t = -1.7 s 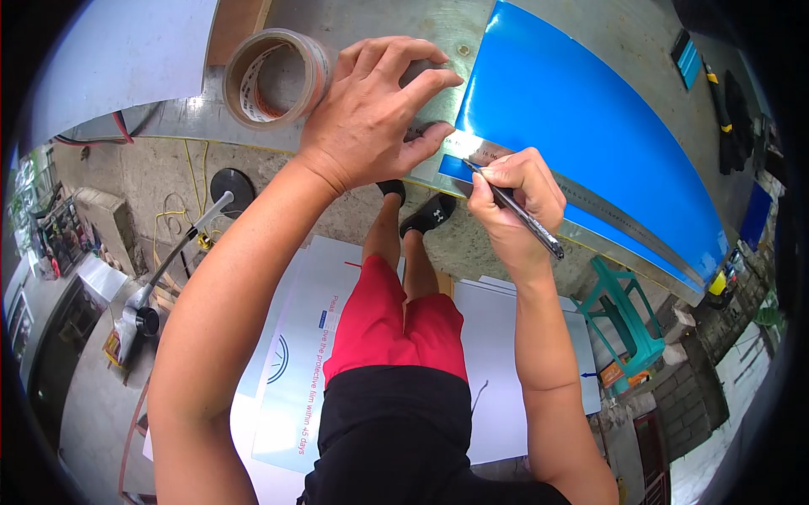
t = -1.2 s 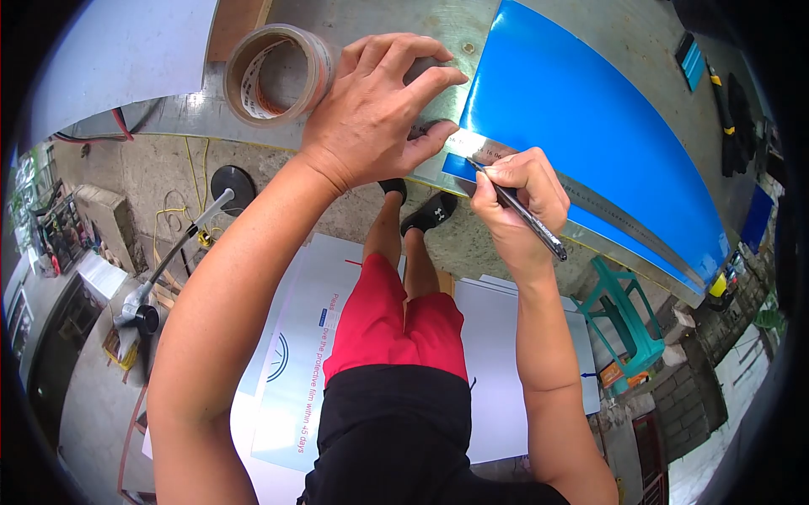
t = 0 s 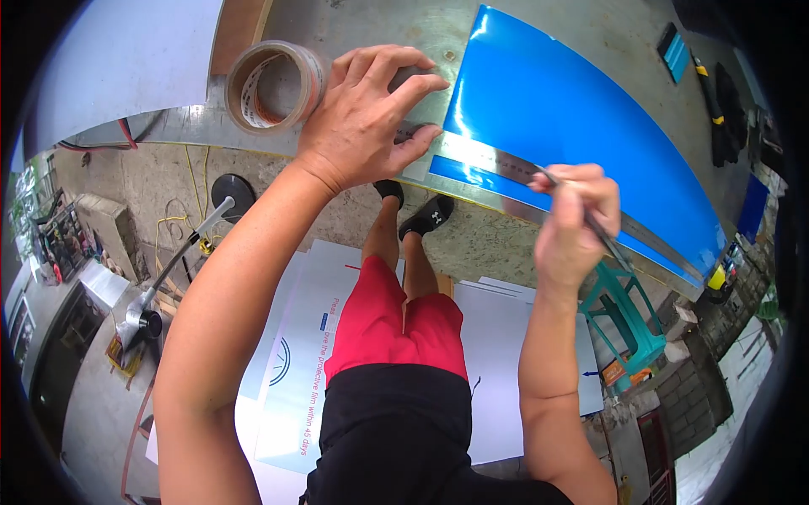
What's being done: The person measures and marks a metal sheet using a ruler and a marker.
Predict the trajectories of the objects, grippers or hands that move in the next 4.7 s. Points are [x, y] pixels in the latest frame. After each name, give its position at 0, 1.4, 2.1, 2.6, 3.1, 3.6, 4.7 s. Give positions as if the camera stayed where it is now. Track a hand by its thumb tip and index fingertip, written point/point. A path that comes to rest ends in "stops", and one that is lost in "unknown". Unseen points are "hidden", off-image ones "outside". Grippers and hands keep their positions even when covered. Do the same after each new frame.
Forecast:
long steel ruler: [617, 220] [646, 235] [618, 221] [630, 220] [657, 161] [624, 150] [708, 218]
black marker pen: [587, 218] [603, 217] [598, 215] [607, 206] [640, 130] [686, 248] [708, 263]
left hand: [429, 128]/[443, 85] [417, 147]/[425, 99] [420, 155]/[422, 115] [403, 137]/[404, 112] [417, 37]/[419, 15] [402, 39]/[396, 16] [663, 210]/[672, 176]
right hand: [555, 191]/[565, 191] [606, 224]/[617, 212] [601, 221]/[616, 204] [612, 212]/[620, 202] [641, 142]/[642, 133] [684, 252]/[687, 242] [706, 258]/[719, 247]

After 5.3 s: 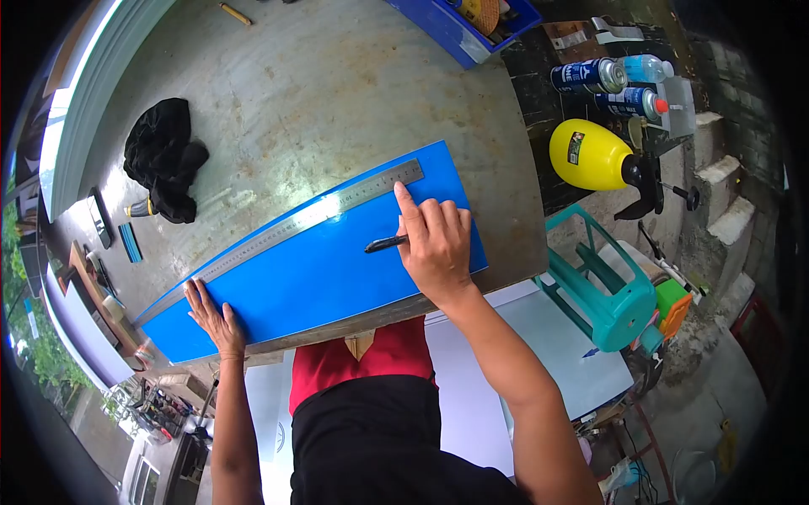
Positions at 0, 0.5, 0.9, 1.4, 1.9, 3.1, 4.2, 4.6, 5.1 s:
black marker pen: [394, 241] [396, 235] [396, 235] [396, 235] [397, 236] [447, 140] [444, 137] stops
right hand: [406, 220]/[396, 185] [405, 216]/[406, 181] [406, 217]/[404, 183] [405, 216]/[404, 182] [404, 216]/[406, 182] [437, 167]/[444, 165] stops

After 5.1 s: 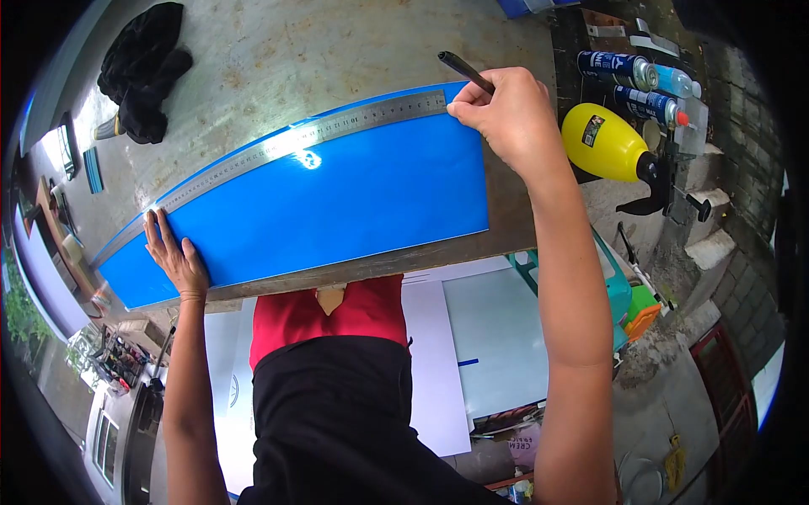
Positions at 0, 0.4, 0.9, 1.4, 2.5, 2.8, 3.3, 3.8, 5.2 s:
long steel ruler: [207, 181] [214, 176] [198, 184] [178, 196] [105, 255] [98, 262] stops
black marker pen: [473, 76] [477, 76] [477, 78] [433, 199] [95, 308] [98, 284] [102, 261] [106, 267] hidden
right hand: [457, 104]/[467, 108] [460, 101]/[468, 106] [454, 105]/[467, 104] [395, 184]/[409, 190] [90, 297]/[98, 295] [100, 277]/[95, 276] [105, 255]/[101, 255] [108, 263]/[103, 262] unknown

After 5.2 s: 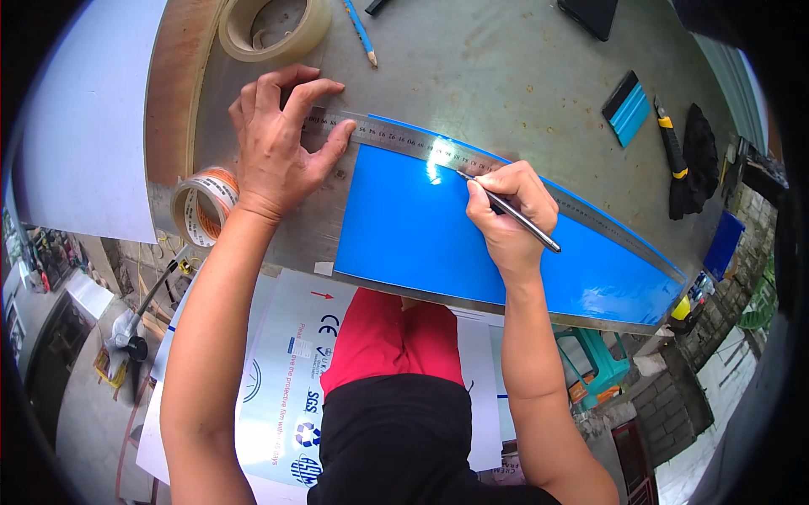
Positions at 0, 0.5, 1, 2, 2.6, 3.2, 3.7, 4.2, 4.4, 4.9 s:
long steel ruler: [571, 207] [570, 204] [568, 205] [583, 219] [580, 207] [570, 199] stops
black marker pen: hidden [512, 212] [512, 211] [526, 207] [469, 195] [465, 196] stops

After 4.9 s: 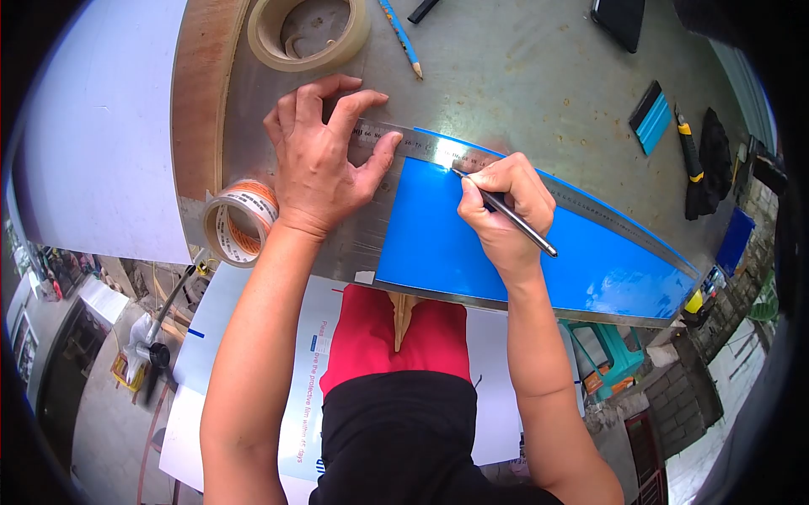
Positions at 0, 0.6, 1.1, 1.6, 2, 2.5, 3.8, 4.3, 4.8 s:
black marker pen: [506, 212] [520, 205] [501, 213] [493, 204] stops
right hand: [464, 182]/[480, 185] [472, 181]/[488, 183] [458, 182]/[471, 184] [446, 177]/[464, 178] stops

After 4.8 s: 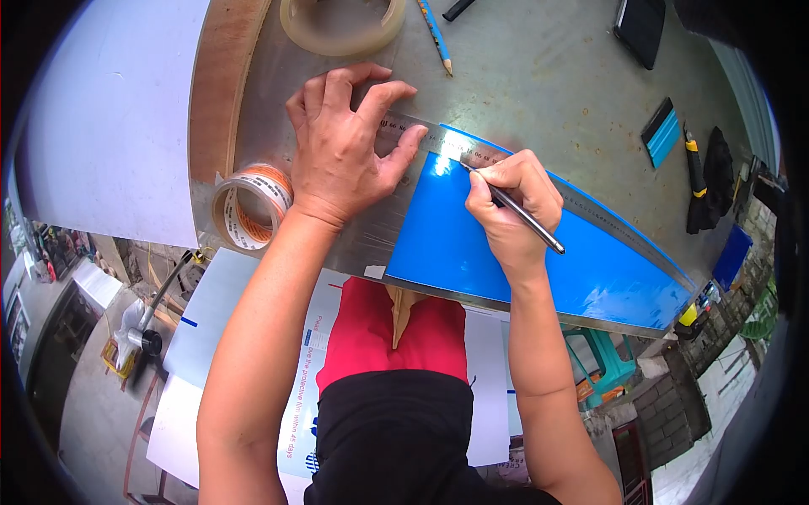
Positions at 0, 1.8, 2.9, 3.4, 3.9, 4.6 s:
long steel ruler: [609, 222] [604, 221] [609, 221] [608, 221] [614, 227] [637, 251]
black marker pen: [514, 208] [503, 203] [500, 202] [500, 203] [540, 196] [607, 224]
right hand: [470, 176]/[487, 181] [458, 171]/[474, 174] [458, 171]/[474, 175] [457, 171]/[475, 176] [500, 167]/[513, 172] [608, 220]/[605, 202]

